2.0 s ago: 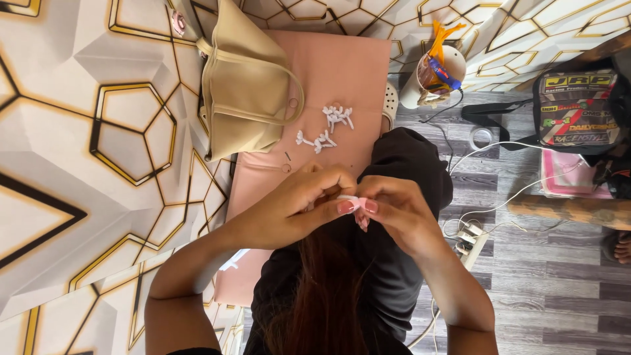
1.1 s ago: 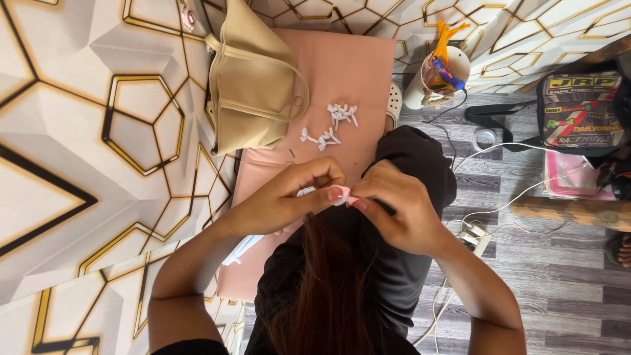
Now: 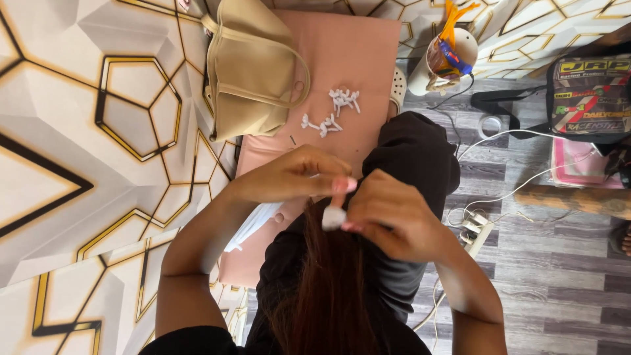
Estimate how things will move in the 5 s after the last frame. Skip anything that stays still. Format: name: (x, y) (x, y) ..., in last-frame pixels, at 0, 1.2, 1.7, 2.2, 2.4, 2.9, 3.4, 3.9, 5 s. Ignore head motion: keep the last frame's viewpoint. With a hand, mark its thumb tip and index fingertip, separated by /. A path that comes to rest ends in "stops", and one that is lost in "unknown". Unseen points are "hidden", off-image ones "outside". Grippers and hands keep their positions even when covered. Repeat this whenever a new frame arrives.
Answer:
white pipe cleaner flower: (333, 219) (351, 168) (353, 170) (342, 141) (344, 139) (331, 121) (334, 123) (337, 122) (331, 121)
left hand: (346, 186)/(335, 209) (355, 167)/(347, 175) (355, 175)/(353, 175) (328, 144)/(344, 147) (333, 145)/(350, 144) (328, 135)/(338, 130) (324, 132)/(339, 123) (334, 135)/(349, 130) (331, 129)/(340, 119)
right hand: (349, 219)/(347, 227) (360, 170)/(365, 152) (364, 175)/(367, 169) (348, 149)/(352, 131) (351, 139)/(351, 131) (337, 124)/(337, 109) (337, 136)/(345, 125) (345, 127)/(349, 116) (337, 114)/(338, 106)

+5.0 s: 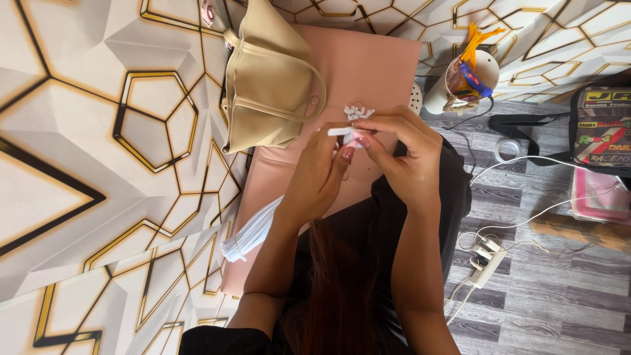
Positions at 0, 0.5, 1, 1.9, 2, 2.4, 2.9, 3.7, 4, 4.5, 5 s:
white pipe cleaner flower: (351, 136) (358, 136) (367, 155) (372, 148) (373, 147) (360, 159) (367, 155) (366, 152) (347, 131) (346, 141) (342, 139)
left hand: (352, 145)/(360, 135) (353, 147)/(362, 141) (357, 162)/(365, 162) (367, 159)/(368, 154) (369, 159)/(367, 151) (350, 156)/(367, 155) (352, 155)/(373, 162) (356, 142)/(365, 150) (340, 135)/(345, 125) (344, 145)/(353, 135) (342, 144)/(343, 143)
right hand: (357, 130)/(359, 122) (357, 134)/(359, 125) (369, 144)/(368, 137) (374, 140)/(371, 137) (375, 140)/(372, 135) (366, 152)/(365, 149) (372, 145)/(369, 144) (374, 146)/(372, 145) (349, 137)/(357, 126) (339, 151)/(340, 117) (332, 143)/(340, 125)

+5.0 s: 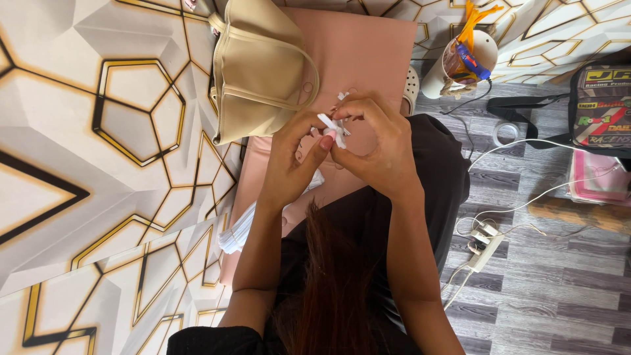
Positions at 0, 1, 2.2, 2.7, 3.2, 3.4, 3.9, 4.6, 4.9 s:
white pipe cleaner flower: (334, 129) (332, 127) (329, 129) (334, 128) (338, 128) (341, 129) (338, 122) (338, 123) (327, 118)
left hand: (334, 135)/(336, 133) (325, 117)/(326, 118) (323, 123)/(331, 126) (332, 141)/(336, 132) (334, 136)/(338, 130) (335, 136)/(340, 133) (332, 127)/(331, 125) (328, 131)/(341, 132) (317, 125)/(326, 122)
right hand: (324, 133)/(331, 114) (325, 127)/(333, 118) (331, 143)/(334, 128) (338, 140)/(344, 124) (340, 140)/(346, 127) (345, 135)/(348, 128) (337, 135)/(340, 122) (342, 119)/(357, 97) (316, 136)/(335, 116)

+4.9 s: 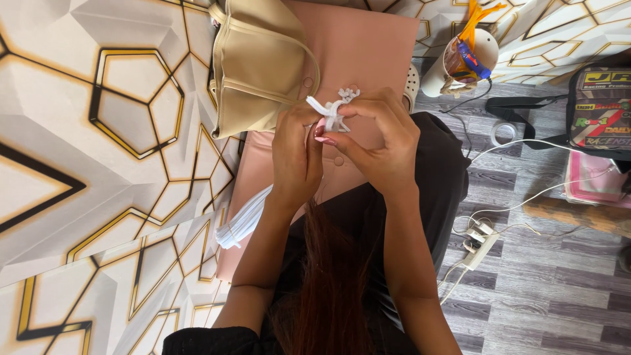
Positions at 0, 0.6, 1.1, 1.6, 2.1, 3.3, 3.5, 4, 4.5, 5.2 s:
white pipe cleaner flower: (331, 114) (332, 116) (333, 116) (329, 107) (330, 110) (327, 102) (334, 106) (339, 109) (328, 118) (328, 128)
left hand: (320, 121)/(330, 119) (346, 131)/(332, 117) (323, 119)/(335, 115) (323, 113)/(321, 102) (325, 115)/(326, 105) (320, 112)/(324, 114) (321, 112)/(324, 118) (335, 123)/(333, 106) (327, 120)/(327, 115) (330, 134)/(324, 130)
right hand: (320, 133)/(339, 112) (339, 114)/(339, 109) (343, 118)/(341, 117) (336, 113)/(336, 101) (341, 108)/(340, 103) (332, 120)/(333, 91) (341, 111)/(340, 92) (347, 110)/(347, 111) (330, 117)/(334, 123) (331, 121)/(338, 134)

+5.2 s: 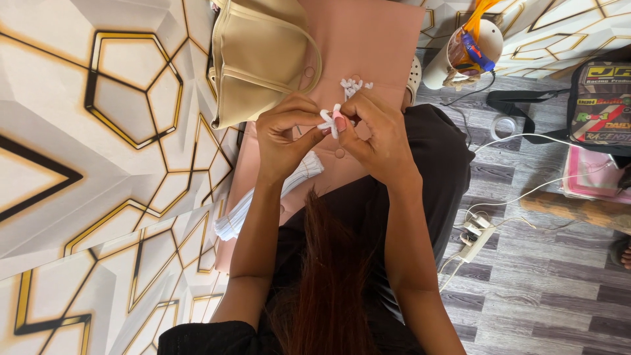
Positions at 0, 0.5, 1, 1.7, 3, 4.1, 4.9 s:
right hand: (336, 113)/(342, 127) (347, 108)/(347, 121) (350, 108)/(349, 121) (348, 113)/(352, 123) (341, 124)/(341, 122) (366, 121)/(358, 112) (341, 125)/(340, 128)

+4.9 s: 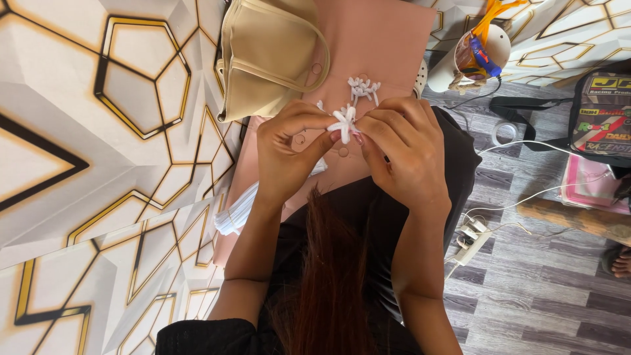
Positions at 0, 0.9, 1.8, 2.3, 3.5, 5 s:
left hand: (341, 133)/(340, 123) (350, 133)/(352, 128) (343, 135)/(342, 129) (344, 135)/(342, 132) (345, 132)/(342, 130) (350, 124)/(349, 123)
right hand: (354, 123)/(353, 126) (369, 133)/(360, 141) (363, 131)/(367, 127) (366, 127)/(367, 131) (367, 129)/(371, 128) (373, 109)/(367, 139)

